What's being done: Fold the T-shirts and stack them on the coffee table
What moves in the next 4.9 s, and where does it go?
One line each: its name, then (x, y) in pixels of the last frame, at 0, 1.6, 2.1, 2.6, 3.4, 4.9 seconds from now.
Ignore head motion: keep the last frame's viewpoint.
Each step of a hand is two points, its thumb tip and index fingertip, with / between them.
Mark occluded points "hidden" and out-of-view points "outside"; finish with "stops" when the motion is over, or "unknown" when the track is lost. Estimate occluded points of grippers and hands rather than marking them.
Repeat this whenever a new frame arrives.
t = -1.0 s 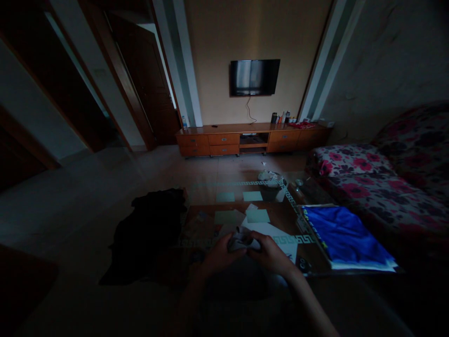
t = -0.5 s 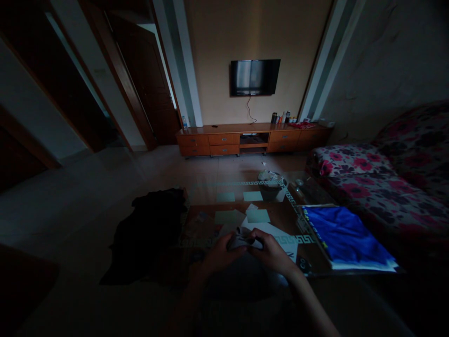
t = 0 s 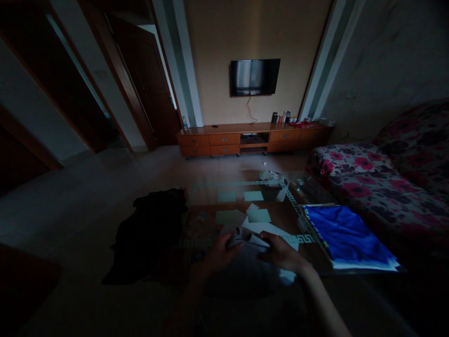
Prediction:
light grey T-shirt: (246, 266) (243, 269) (248, 274) (246, 270) (241, 238) (240, 241)
left hand: (241, 245)/(238, 235) (235, 250)/(229, 240) (225, 254)/(223, 243) (224, 249)/(224, 240) (223, 274)/(234, 259) (229, 247)/(226, 236)
right hand: (260, 257)/(256, 245) (265, 275)/(257, 257) (278, 275)/(276, 264) (278, 245)/(277, 247) (274, 259)/(266, 260) (247, 237)/(247, 224)

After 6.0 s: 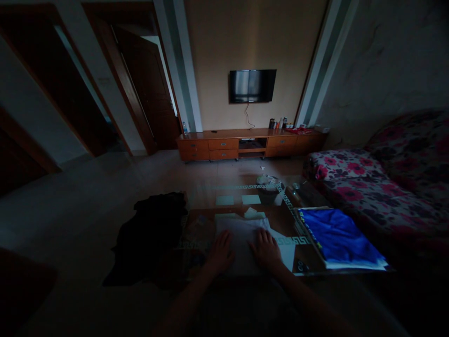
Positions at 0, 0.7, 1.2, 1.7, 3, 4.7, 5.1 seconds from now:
light grey T-shirt: (243, 245) (242, 245) (247, 254) (247, 260) (306, 217) hidden (342, 225)
left hand: (233, 251)/(232, 235) (229, 230)/(226, 219) (221, 244)/(215, 230) (224, 267)/(224, 247) (226, 266)/(229, 258) unknown
right hand: (252, 240)/(258, 230) (254, 228)/(257, 218) (268, 239)/(281, 236) (264, 253)/(270, 252) (316, 200)/(304, 184) unknown

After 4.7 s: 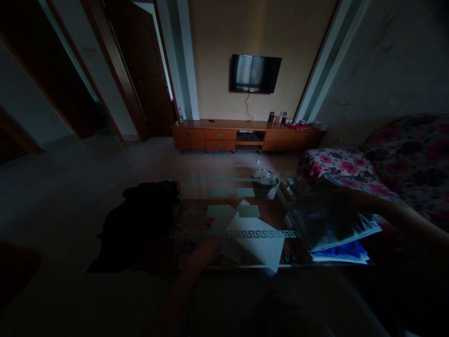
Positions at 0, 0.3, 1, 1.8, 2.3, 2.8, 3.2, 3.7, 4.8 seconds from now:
black printed T-shirt: (135, 230) (135, 230) (135, 230) (154, 216) (214, 234) (227, 239) (232, 239) (230, 242) (229, 243)

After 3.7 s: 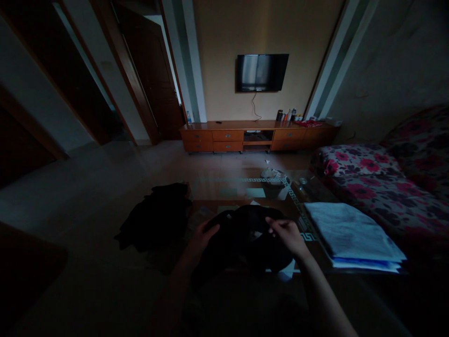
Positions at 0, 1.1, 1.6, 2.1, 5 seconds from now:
black printed T-shirt: (242, 243) (241, 244) (244, 245) (241, 248) (246, 267)
left hand: (220, 226)/(220, 222) (209, 224)/(211, 222) (220, 239)/(219, 223) (208, 229)/(209, 226) (142, 189)/(146, 193)
right hand: (267, 221)/(270, 235) (270, 225)/(264, 218) (274, 232)/(269, 234) unknown

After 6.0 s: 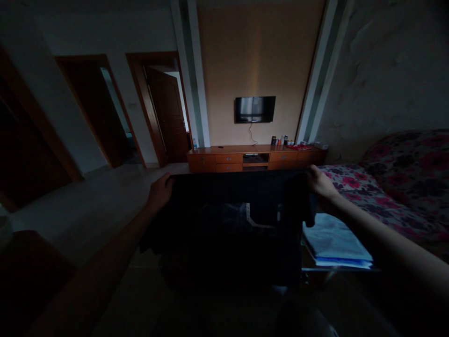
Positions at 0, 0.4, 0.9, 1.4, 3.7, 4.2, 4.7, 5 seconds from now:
black printed T-shirt: (240, 225) (240, 221) (240, 218) (241, 222) (242, 238) stops
left hand: (173, 179)/(176, 178) (161, 174)/(164, 173) (128, 186)/(132, 188) (146, 195)/(149, 194) (220, 247)/(217, 235) (220, 247)/(217, 235) (219, 255)/(216, 241) (220, 237)/(219, 233)

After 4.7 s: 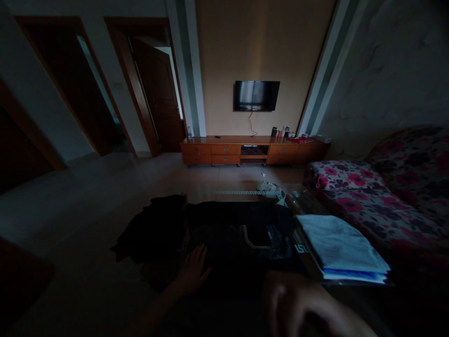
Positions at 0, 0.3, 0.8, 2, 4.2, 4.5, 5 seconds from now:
left hand: (210, 268)/(208, 249) (212, 245)/(212, 239) (217, 209)/(219, 203) (224, 210)/(223, 201) (179, 228)/(180, 216) (179, 228)/(180, 215) (186, 228)/(190, 212)
right hand: (275, 318)/(264, 305) (259, 236)/(255, 236) (253, 209)/(250, 200) (247, 209)/(247, 200) (260, 239)/(266, 229) stops

